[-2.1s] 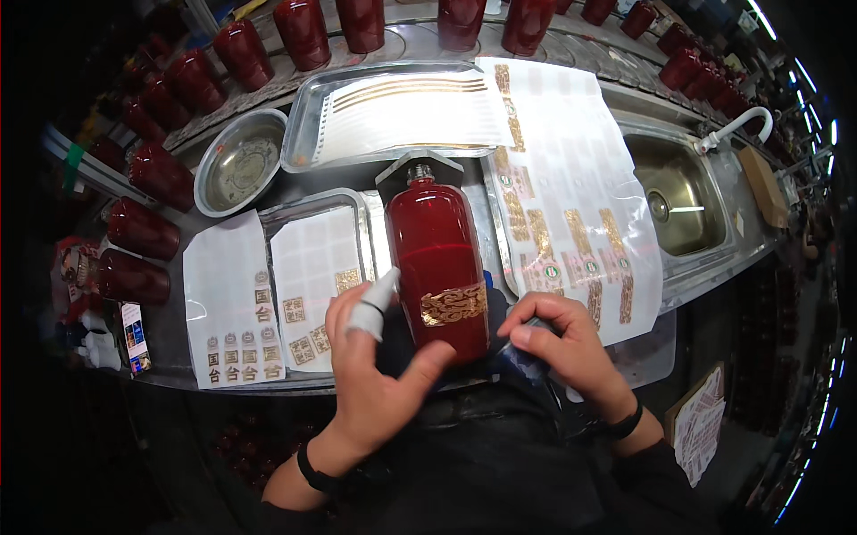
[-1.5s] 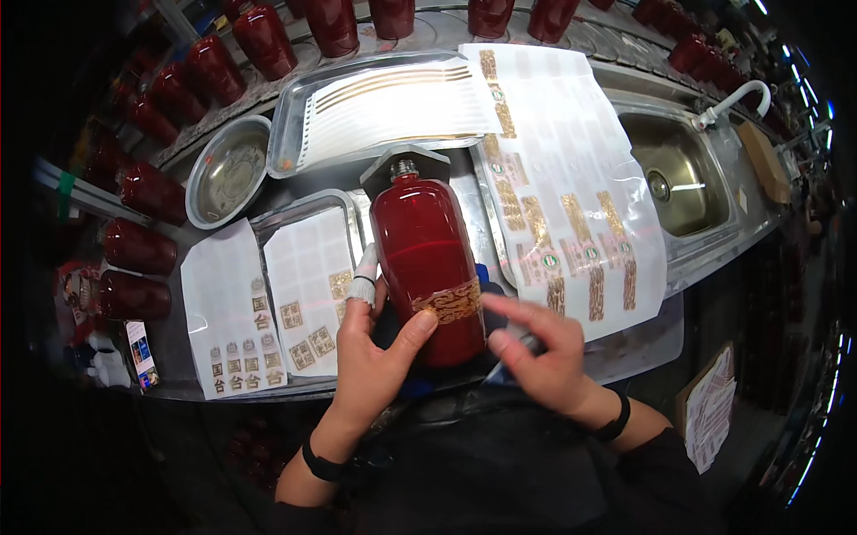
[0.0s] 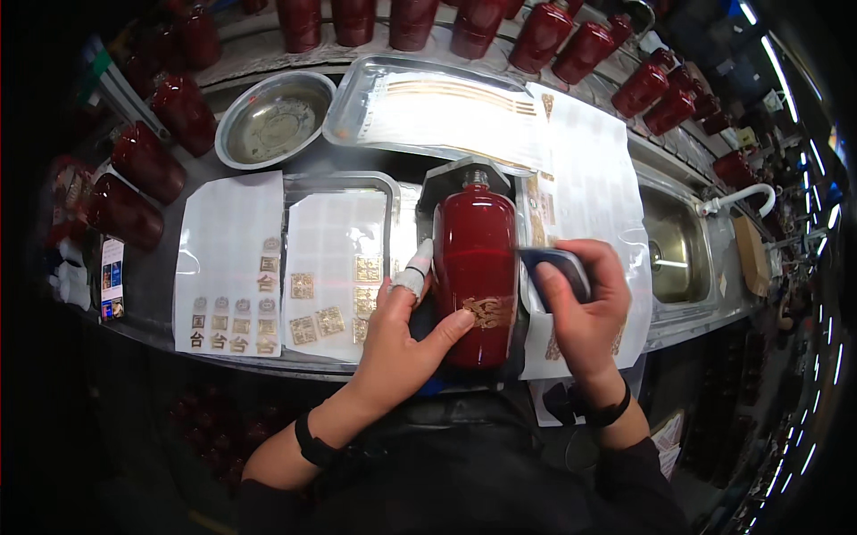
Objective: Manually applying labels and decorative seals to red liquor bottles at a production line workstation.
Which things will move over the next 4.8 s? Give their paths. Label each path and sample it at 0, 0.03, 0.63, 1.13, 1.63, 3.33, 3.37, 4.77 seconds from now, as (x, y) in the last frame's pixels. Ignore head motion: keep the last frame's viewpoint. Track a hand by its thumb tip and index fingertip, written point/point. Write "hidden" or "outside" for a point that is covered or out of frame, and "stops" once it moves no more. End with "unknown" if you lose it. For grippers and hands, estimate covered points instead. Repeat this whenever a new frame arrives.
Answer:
red liquor bottle with gold labels: (477, 274) (478, 274) (480, 275) (481, 274) (465, 270) (455, 277) (454, 276) (466, 267)
blue squeegee card: (554, 272) (563, 273) (555, 318) (559, 333) (550, 304) hidden hidden (483, 316)
left hand: (464, 317)/(427, 249) (466, 317)/(428, 248) (468, 345)/(465, 294) (471, 363)/(472, 313) (487, 365)/(499, 277) (471, 324)/(412, 254) (466, 317)/(412, 252) (435, 306)/(410, 248)
right hand: (544, 278)/(558, 258) (555, 266)/(571, 250) (541, 322)/(558, 306) (546, 340)/(561, 324) (533, 306)/(548, 293) (503, 304)/(503, 292) (502, 304)/(503, 292) (484, 322)/(497, 291)

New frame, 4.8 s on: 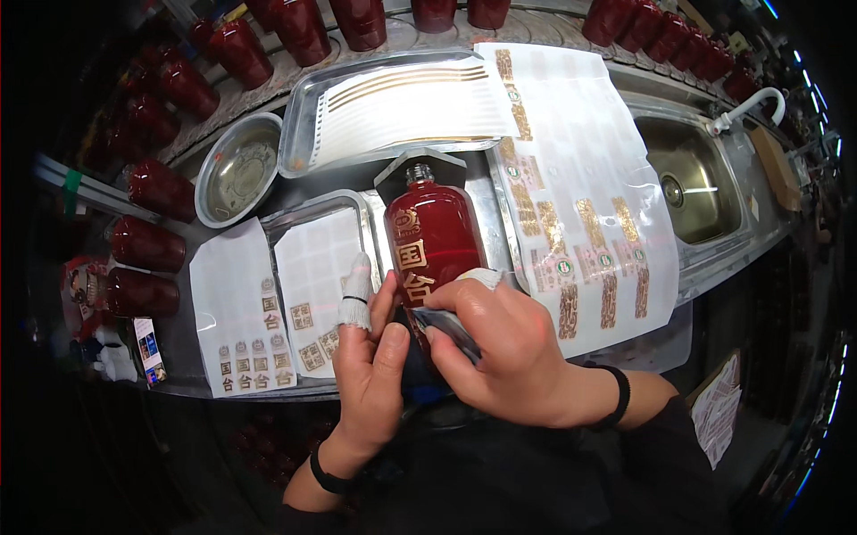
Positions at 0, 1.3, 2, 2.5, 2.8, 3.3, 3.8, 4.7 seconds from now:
red liquor bottle with gold labels: (435, 270) (443, 276) (452, 276) (450, 273) (443, 276) (450, 263) (444, 276) (444, 276)
blue squeegee card: (446, 328) (533, 290) (535, 305) (488, 337) (501, 330) (536, 322) (549, 308) (520, 302)
left hand: (396, 326)/(371, 268) (457, 381)/(449, 331) (464, 362)/(409, 287) (441, 361)/(415, 299) (448, 364)/(412, 300) (472, 364)/(471, 287) (297, 308)/(274, 298) (269, 241)/(264, 229)
right hand: (452, 331)/(453, 300) (521, 284)/(533, 263) (523, 301)/(536, 286) (497, 356)/(481, 350) (501, 350)/(499, 335) (507, 339)/(523, 320) (542, 309)/(562, 291) (527, 291)/(520, 275)

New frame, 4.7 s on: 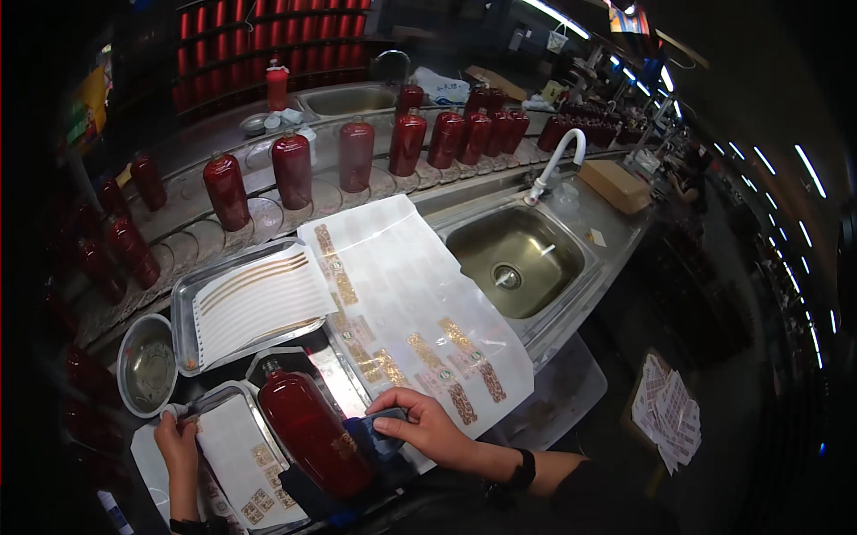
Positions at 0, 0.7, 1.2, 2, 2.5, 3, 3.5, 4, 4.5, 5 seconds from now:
red liquor bottle with gold labels: (313, 431) (313, 431) (313, 431) (307, 431) (303, 431) (300, 431) stops
blue squeegee card: (376, 432) (417, 438) (344, 436) hidden hidden hidden hidden hidden hidden hidden
square gold character decal: hidden hidden (295, 437) (308, 424) (302, 421) (300, 419) stops
left hand: (190, 427)/(183, 417) (263, 468)/(262, 450) (278, 430)/(282, 397) (291, 432)/(262, 402) (291, 427)/(270, 406) (293, 431)/(268, 409) (295, 431)/(275, 417) (282, 426)/(264, 401) (287, 424)/(275, 411) (290, 428)/(266, 403)
right hand: (376, 423)/(369, 413) (384, 406)/(381, 409) (312, 437)/(310, 377) (323, 417)/(326, 389) (311, 419)/(321, 387) (312, 420)/(321, 388) (311, 420)/(319, 387) (322, 406)/(320, 383) (310, 418)/(316, 385) (312, 415)/(317, 383)

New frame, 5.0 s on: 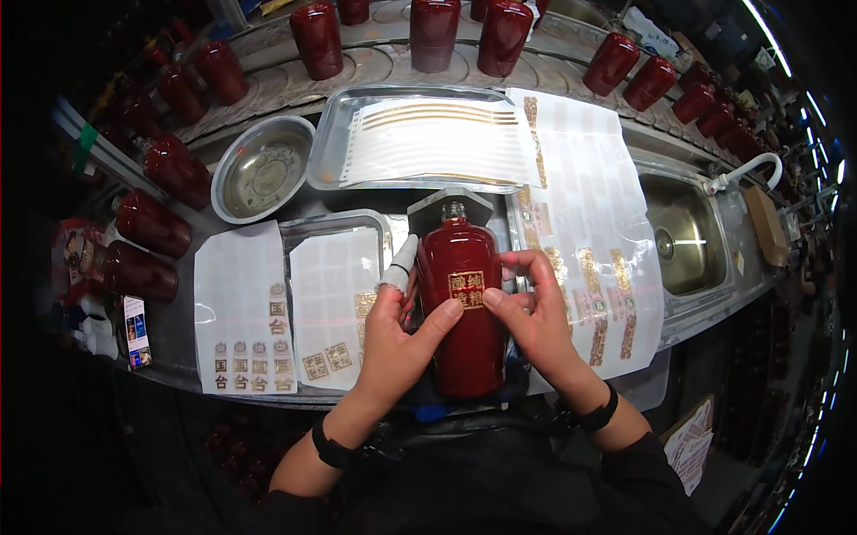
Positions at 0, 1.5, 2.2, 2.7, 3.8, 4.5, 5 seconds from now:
red liquor bottle with gold labels: (463, 306) (453, 308) (443, 309) (446, 297) (460, 304) (444, 306) (466, 311)
blue squeegee card: hidden (553, 306) (499, 241) (451, 336) (499, 264) (469, 288) (483, 275)
left hand: (456, 300)/(425, 255) (459, 306)/(412, 246) (458, 306)/(423, 272) (405, 323)/(392, 262) (426, 310)/(429, 269) (394, 314)/(400, 286) (380, 312)/(380, 285)
right hand: (485, 293)/(502, 259) (537, 262)/(526, 256) (493, 257)/(487, 231) (464, 344)/(429, 341) (491, 278)/(500, 255) (469, 319)/(469, 306) (483, 264)/(498, 237)

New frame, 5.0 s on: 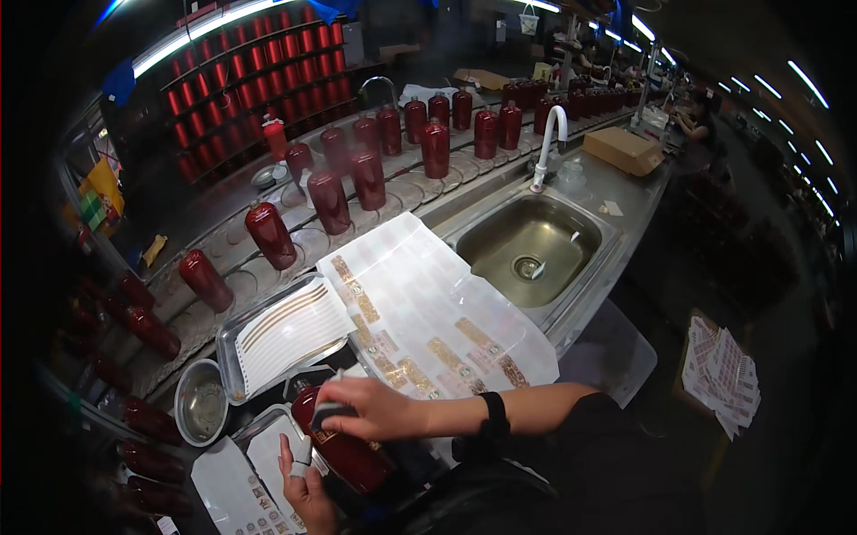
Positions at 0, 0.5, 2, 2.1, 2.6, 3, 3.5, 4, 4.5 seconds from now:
blue squeegee card: (331, 415) (357, 390) (403, 451) (400, 443) hidden hidden hidden hidden (342, 415)
left hand: (308, 466)/(302, 449) (275, 418)/(283, 413) (310, 421)/(294, 393) (311, 423)/(293, 395) (329, 443)/(293, 403) (323, 427)/(296, 396) (323, 434)/(294, 401) (337, 430)/(294, 398) (333, 439)/(292, 407)
right hand: (325, 409)/(326, 387) (349, 388)/(346, 370) (380, 469)/(355, 424) (378, 464)/(357, 419) (335, 426)/(342, 389) (329, 420)/(337, 386) (329, 423)/(336, 383) (346, 424)/(334, 381) (337, 417)/(325, 388)

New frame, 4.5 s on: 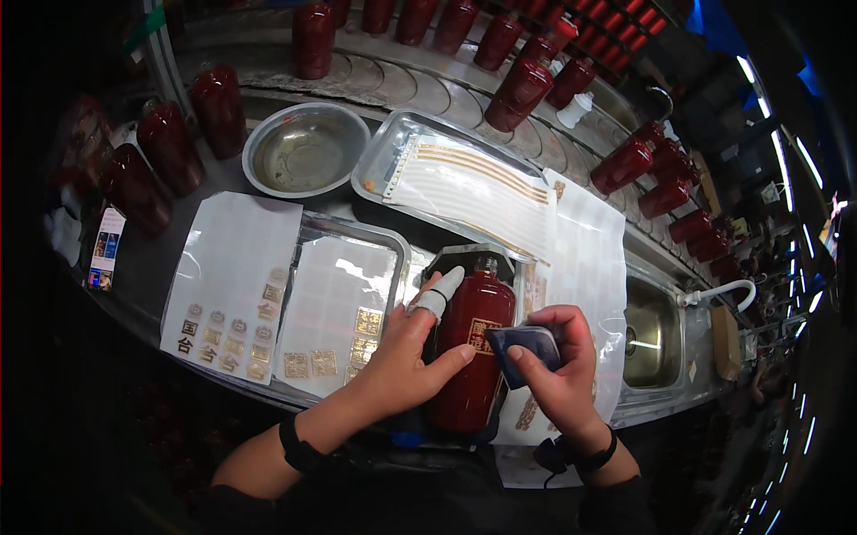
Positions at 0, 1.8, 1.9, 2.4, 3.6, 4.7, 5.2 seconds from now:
red liquor bottle with gold labels: (470, 350) (445, 371) (410, 386) (107, 425) (198, 505) hidden hidden
blue squeegee card: (524, 352) hidden hidden hidden hidden hidden (388, 356)
square gold character decal: (485, 337) (442, 366) (401, 395) hidden (196, 506) hidden hidden
left hand: (465, 350)/(449, 276) (453, 277)/(451, 274) (411, 302)/(405, 296) (102, 385)/(86, 384) (172, 506)/(173, 513) (227, 482)/(229, 486) (78, 297)/(69, 283)
right hand: (515, 348)/(534, 313) (450, 441)/(473, 380) (438, 444)/(444, 404) (380, 430)/(390, 350) (360, 388)/(354, 329) (349, 414)/(341, 358) (393, 374)/(390, 346)

